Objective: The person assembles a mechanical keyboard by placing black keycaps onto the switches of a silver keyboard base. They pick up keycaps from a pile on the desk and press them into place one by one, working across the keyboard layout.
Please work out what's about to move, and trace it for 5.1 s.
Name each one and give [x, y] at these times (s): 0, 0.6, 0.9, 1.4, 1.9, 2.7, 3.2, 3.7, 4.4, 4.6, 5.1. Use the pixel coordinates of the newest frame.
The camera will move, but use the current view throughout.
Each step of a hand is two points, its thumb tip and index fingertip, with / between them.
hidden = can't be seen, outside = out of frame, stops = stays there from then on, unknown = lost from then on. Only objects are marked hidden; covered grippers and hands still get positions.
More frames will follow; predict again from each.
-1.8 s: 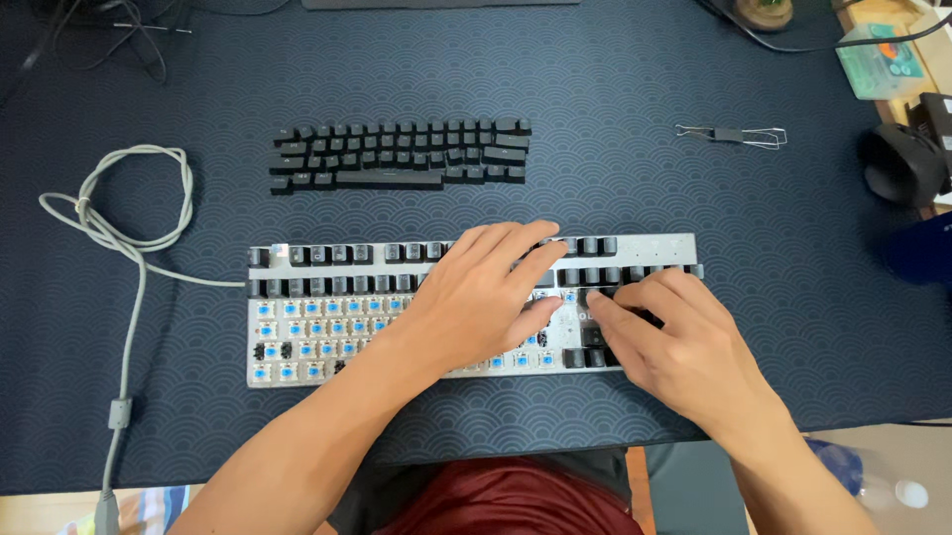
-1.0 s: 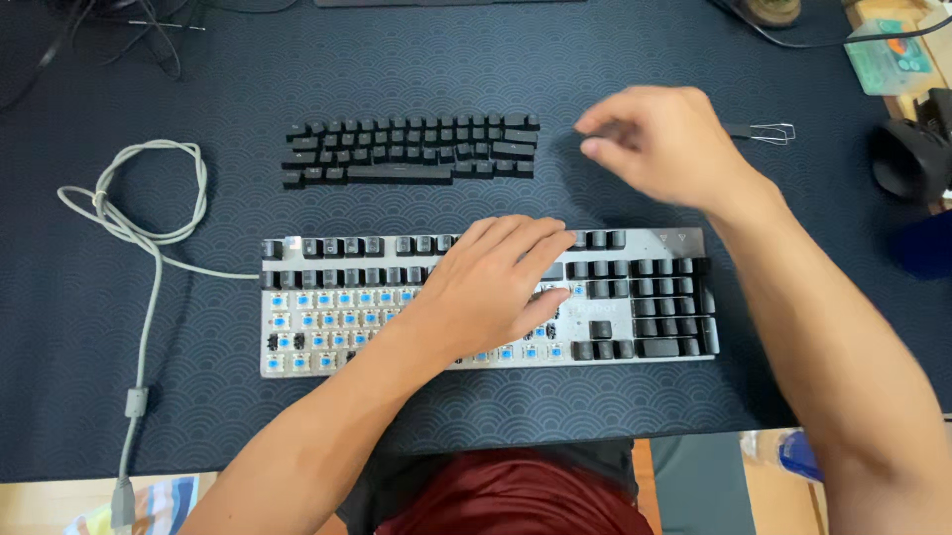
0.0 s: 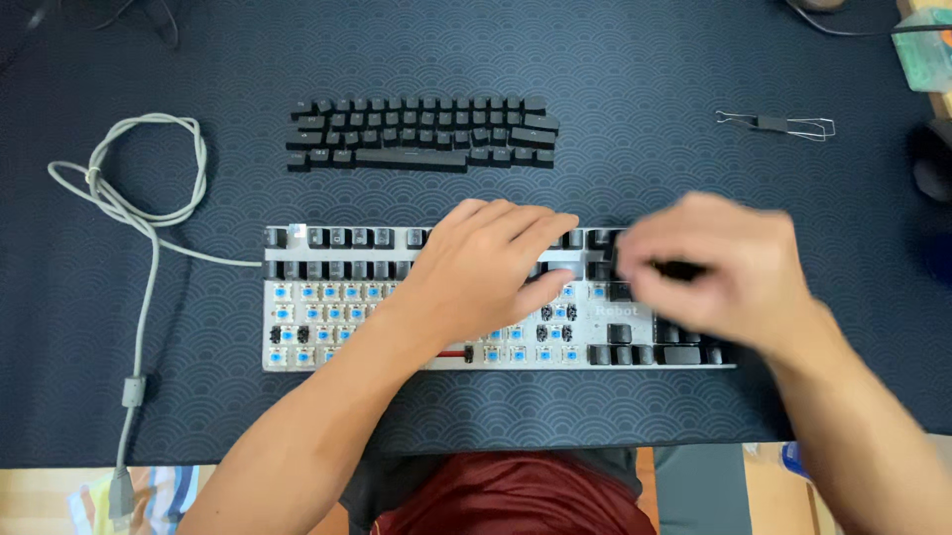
black keycap: [620, 267] [597, 293] stops
wide black keycap: [534, 104] [534, 104] [534, 104] [534, 104] [534, 104] [532, 104] [567, 80] [572, 278] [564, 287] stops
left hand: [566, 274]/[570, 226] [567, 273]/[567, 227] [568, 272]/[568, 227] [561, 276]/[558, 228] [502, 282]/[502, 211] [519, 281]/[521, 221] [520, 280]/[524, 220] [553, 283]/[517, 225] [551, 291]/[519, 224] stops
right hand: [620, 262]/[623, 270] [603, 299]/[607, 300] [603, 306]/[600, 298] [605, 305]/[606, 306] [603, 310]/[604, 310] [547, 104]/[538, 98] [583, 91]/[572, 76] [584, 294]/[584, 283] [580, 315]/[577, 299] [583, 312]/[574, 300] [592, 218]/[584, 219]

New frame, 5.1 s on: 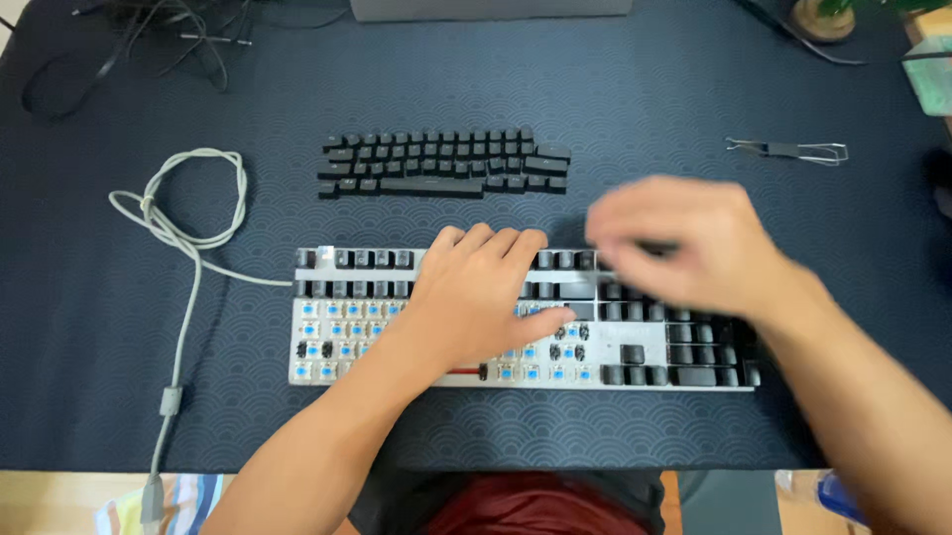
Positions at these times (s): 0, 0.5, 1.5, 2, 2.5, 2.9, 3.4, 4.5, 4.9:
black keycap: [527, 135] [526, 133] [553, 135] [548, 307] stops
black keycap: [512, 135] [512, 135] [512, 135] [512, 135] [512, 135] [512, 135] [512, 135] [515, 131] [531, 156]
left hand: [569, 318]/[532, 256] [560, 318]/[530, 252] [533, 306]/[527, 250] [536, 299]/[530, 252] [536, 297]/[529, 252] [536, 300]/[529, 250] [527, 310]/[518, 251] stops
right hand: [604, 243]/[596, 244] [538, 126]/[532, 125] [558, 142]/[561, 129] [557, 323]/[557, 308] [560, 342]/[557, 319] [557, 330]/[553, 313] [549, 235]/[543, 234] [531, 134]/[514, 126] [540, 165]/[532, 155]

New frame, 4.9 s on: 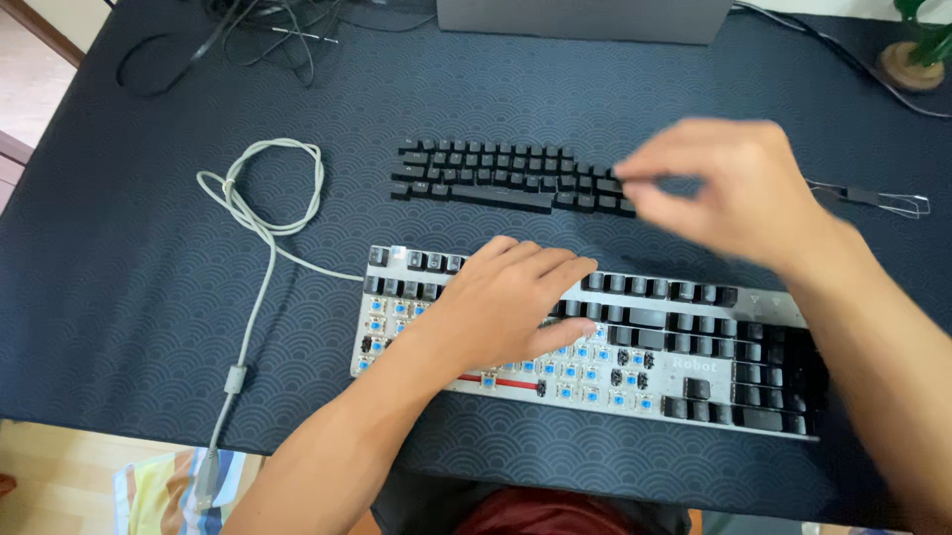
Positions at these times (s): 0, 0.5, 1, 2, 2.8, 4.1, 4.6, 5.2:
black keycap: [619, 178] [597, 333] [597, 329] hidden [601, 329] stops
black keycap: [568, 153] [568, 153] [568, 153] [568, 153] [566, 147] [575, 322] [569, 327] [580, 327]
left hand: [590, 327]/[589, 268] [586, 304]/[584, 270] [582, 307]/[585, 272] [553, 293]/[549, 263] [558, 286]/[547, 271] [558, 295]/[552, 266] [555, 293]/[552, 263] [553, 288]/[551, 264]
right hand: [625, 188]/[618, 177] [606, 362]/[615, 348] [608, 359]/[604, 340] [616, 344]/[611, 344] [583, 149]/[567, 140] [583, 349]/[583, 329] [579, 346]/[583, 344] [564, 143]/[552, 134]

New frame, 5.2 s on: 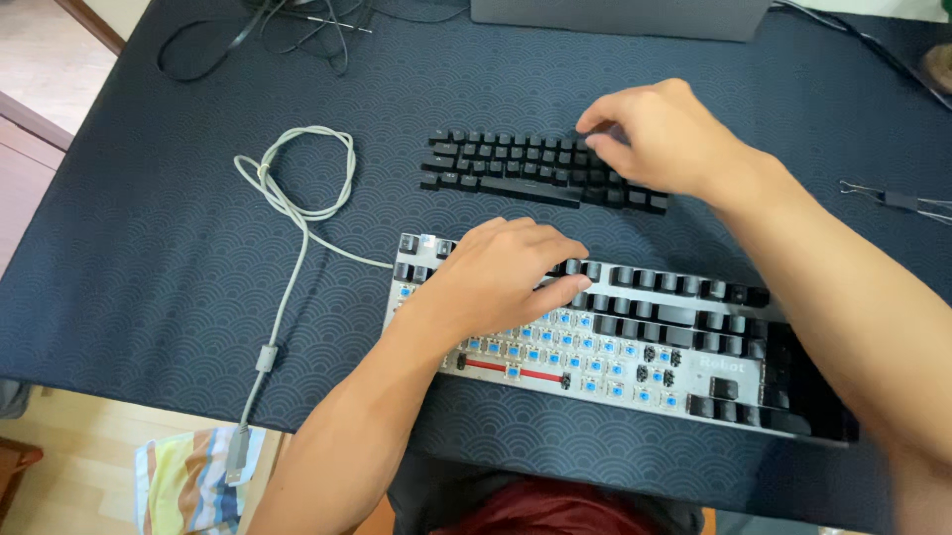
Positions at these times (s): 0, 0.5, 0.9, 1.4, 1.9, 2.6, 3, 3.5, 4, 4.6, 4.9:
black keycap: [582, 146] [581, 139] [600, 134] [592, 313] [584, 319] stops
black keycap: [567, 144] [567, 144] [567, 144] [567, 144] [567, 144] [567, 144] [564, 143] [565, 139] [565, 140] [560, 136] [578, 113]
left hand: [582, 284]/[580, 261] [583, 285]/[580, 262] [585, 293]/[581, 262] [583, 298]/[591, 261] [572, 312]/[591, 258] [542, 303]/[553, 251] stops
right hand: [597, 141]/[584, 131] [598, 135]/[583, 127] [611, 138]/[602, 123] [597, 340]/[600, 326] [588, 342]/[586, 320] [613, 204]/[604, 193] [573, 141]/[565, 142] [580, 139]/[564, 129] [581, 142]/[565, 132] [577, 135]/[563, 123] [588, 119]/[576, 111]

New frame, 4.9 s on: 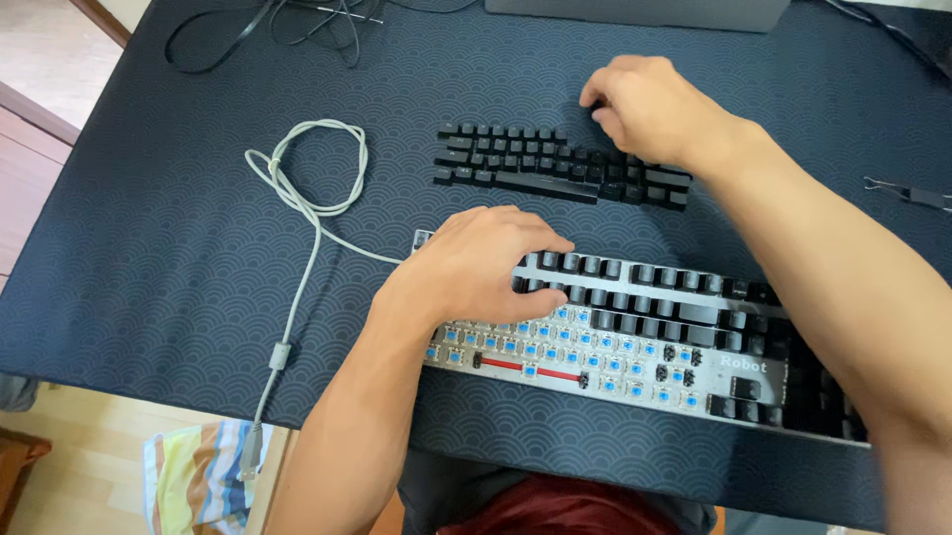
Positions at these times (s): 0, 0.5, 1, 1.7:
black keycap: [593, 107] [579, 315] [578, 312] [582, 319]
left hand: [559, 301]/[568, 251] [562, 299]/[567, 251] [564, 298]/[568, 250] [580, 371]/[575, 330]
right hand: [603, 114]/[591, 105] [587, 345]/[585, 327] [591, 340]/[589, 324] [593, 302]/[591, 302]

